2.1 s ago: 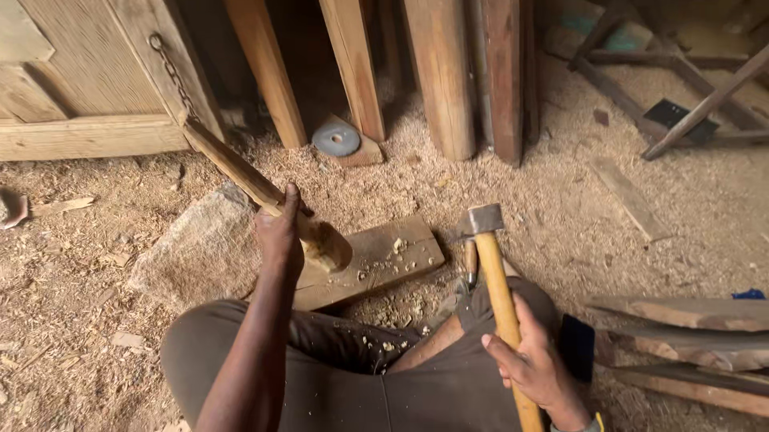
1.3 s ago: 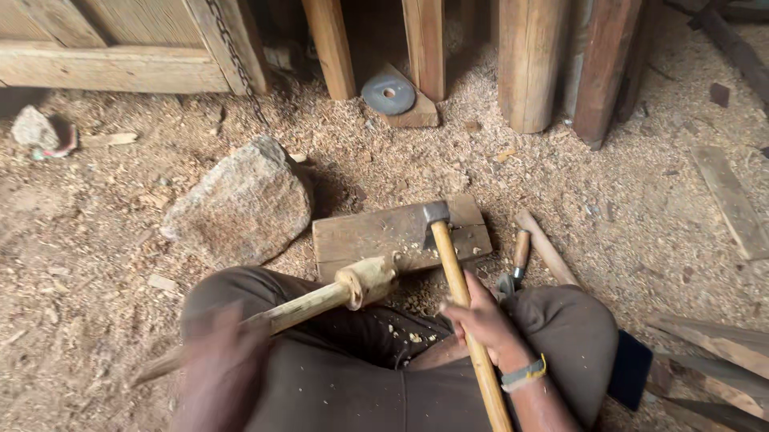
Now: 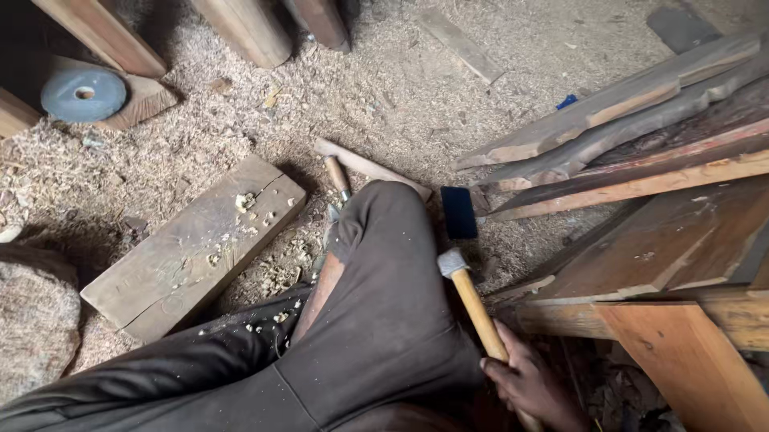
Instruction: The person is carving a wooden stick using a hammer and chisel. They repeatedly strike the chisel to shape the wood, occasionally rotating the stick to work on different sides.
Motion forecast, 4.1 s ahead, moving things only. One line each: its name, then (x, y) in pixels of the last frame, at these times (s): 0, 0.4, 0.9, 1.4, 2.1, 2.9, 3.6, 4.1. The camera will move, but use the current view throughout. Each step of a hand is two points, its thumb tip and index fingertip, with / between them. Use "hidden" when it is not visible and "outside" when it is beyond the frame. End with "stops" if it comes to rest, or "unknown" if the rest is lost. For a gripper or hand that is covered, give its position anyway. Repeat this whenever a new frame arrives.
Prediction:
carved wooden stick with a thick cylindrical head: (103, 338) (103, 293) (103, 249) (172, 259) (200, 245) (223, 233) (226, 186) (206, 236)
hatchet-like hammer with a yellow wooden handle: (485, 330) (466, 304) hidden hidden hidden hidden hidden hidden
chisel with a wooden handle: (344, 190) (344, 190) (344, 190) (344, 190) (344, 190) (390, 87) (349, 177) (350, 177)
right hand: (481, 363)/(491, 316) (478, 344)/(482, 301) (465, 306)/(470, 278) (445, 223)/(452, 199) (340, 185)/(348, 187) (374, 100)/(374, 96) (348, 163)/(350, 173) (353, 159)/(347, 167)

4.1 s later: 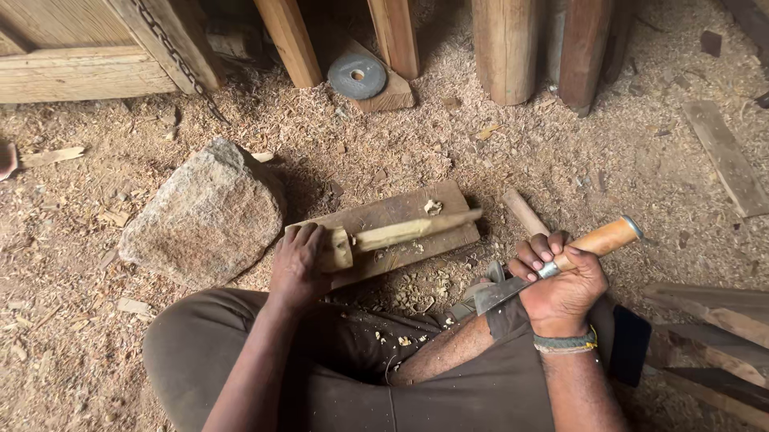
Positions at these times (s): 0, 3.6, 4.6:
carved wooden stick with a thick cylindrical head: (387, 235) hidden (276, 168)
hatchet-like hammer with a yellow wooden handle: hidden (645, 428) (429, 286)
left hand: (335, 278)/(322, 222) (429, 133)/(425, 143) (268, 137)/(276, 147)
right hand: (576, 250)/(560, 252) (604, 428)/(635, 425) (415, 298)/(425, 241)

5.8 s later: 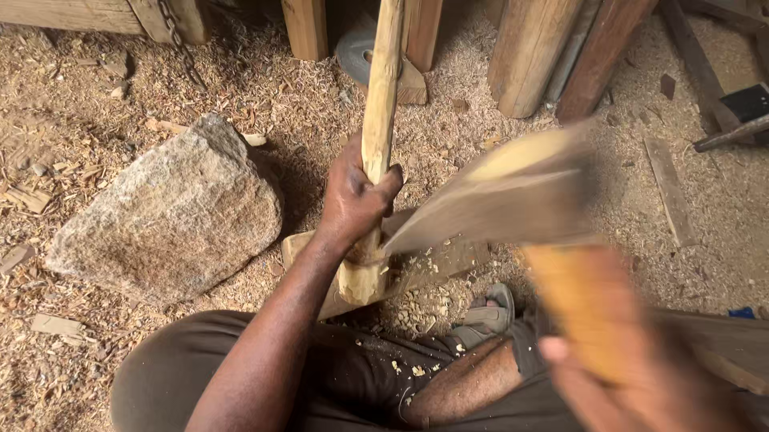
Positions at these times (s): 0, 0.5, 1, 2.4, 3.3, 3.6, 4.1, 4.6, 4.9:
carved wooden stick with a thick cylindrical head: (376, 162) (378, 161) (375, 163) (392, 170) (372, 166) (359, 161) (360, 160) (334, 159) (338, 158)
hatchet-like hammer with a yellow wooden handle: (595, 330) (623, 346) (631, 344) (476, 325) (491, 345) (496, 332) (518, 333) (474, 350) (631, 331)
left hand: (392, 177)/(382, 135) (392, 176)/(385, 139) (391, 175)/(384, 147) (401, 183)/(396, 158) (389, 180)/(381, 161) (381, 177)/(369, 158) (382, 176)/(372, 163) (363, 163)/(351, 157) (375, 156)/(356, 174)
right hand: (548, 329)/(571, 230) (546, 330)/(572, 212) (566, 338)/(613, 221) (465, 344)/(453, 270) (479, 366)/(476, 283) (486, 361)/(485, 293) (495, 352)/(499, 278) (472, 378)/(468, 319) (582, 340)/(651, 224)

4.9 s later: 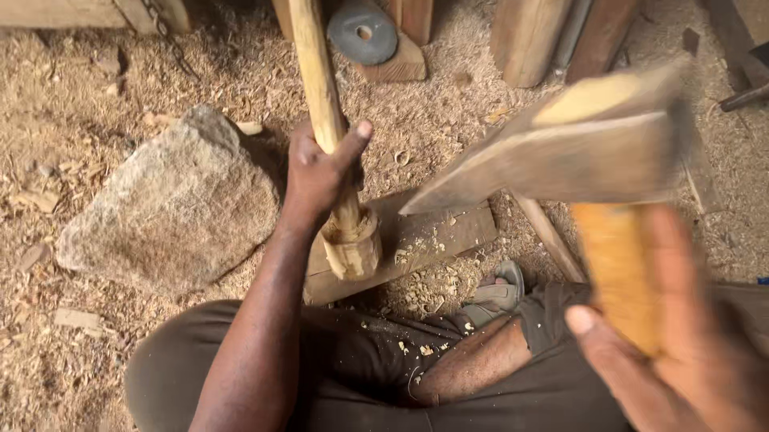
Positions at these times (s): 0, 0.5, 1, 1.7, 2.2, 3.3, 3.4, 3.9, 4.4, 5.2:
carved wooden stick with a thick cylindrical head: (329, 138) (353, 134) (354, 133) (357, 136) (352, 132) (346, 132) (343, 131) (342, 133) (342, 136) (343, 140)
hatchet-like hammer with a yellow wooden handle: (625, 300) (570, 295) (538, 288) (579, 316) (572, 318) (520, 317) (470, 313) (461, 309) (472, 313) (490, 320)
left hand: (366, 134)/(349, 154) (373, 156)/(367, 146) (375, 153)/(359, 137) (376, 153)/(369, 141) (369, 149)/(361, 138) (364, 156)/(355, 151) (368, 157)/(360, 156) (351, 166)/(342, 168) (463, 115)/(451, 109) (366, 169)/(361, 162)
right hand: (576, 311)/(645, 187) (537, 320)/(555, 219) (524, 314)/(534, 229) (522, 319)/(539, 210) (535, 334)/(560, 241) (491, 326)/(486, 252) (456, 328)/(433, 254) (450, 338)/(435, 259) (547, 342)/(554, 256) (464, 326)/(461, 241)

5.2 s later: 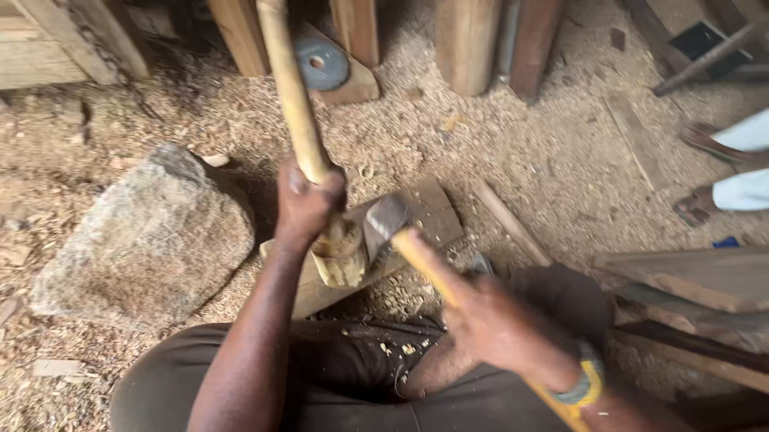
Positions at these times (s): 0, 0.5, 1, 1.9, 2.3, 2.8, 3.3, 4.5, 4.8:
carved wooden stick with a thick cylindrical head: (312, 158) (305, 156) (300, 169) (324, 152) (286, 153) (276, 187) (256, 232) (379, 349) (394, 339)
hatchet-like hammer with a yellow wooden handle: (466, 302) (440, 319) (430, 315) (486, 297) (461, 299) (490, 327) (528, 361) (549, 403) (554, 414)
left hand: (337, 183)/(332, 176) (334, 175)/(328, 178) (330, 172)/(322, 169) (344, 173)/(336, 161) (317, 168)/(298, 158) (301, 197)/(292, 179) (272, 220)/(217, 181) outside outside
right hand: (445, 313)/(431, 235) (436, 332)/(415, 262) (424, 335)/(408, 283) (463, 317)/(446, 238) (449, 317)/(435, 254) (436, 284)/(437, 223) (446, 273)/(459, 212) (452, 268)/(456, 250) (402, 289)/(416, 275)

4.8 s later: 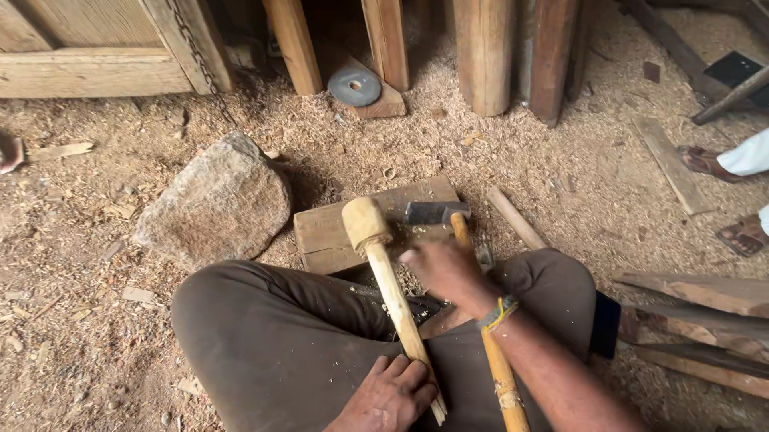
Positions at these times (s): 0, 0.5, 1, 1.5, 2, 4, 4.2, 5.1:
carved wooden stick with a thick cylindrical head: (393, 299) (425, 265) (450, 337) (480, 359) (480, 356) hidden (407, 303) (286, 248)
left hand: (421, 403)/(430, 393) (373, 340)/(368, 329) (375, 313)/(339, 232) (368, 305)/(378, 282) (434, 365)/(430, 300) (411, 221)/(389, 175) (347, 284)/(332, 220) (242, 295)/(223, 236)
right hand: (405, 261)/(421, 254) (412, 271)/(404, 225) (495, 389)/(445, 320) (486, 397)/(493, 340) (499, 410)/(471, 362) (503, 288)/(503, 256) (492, 364)/(495, 340) (466, 283)/(485, 254)

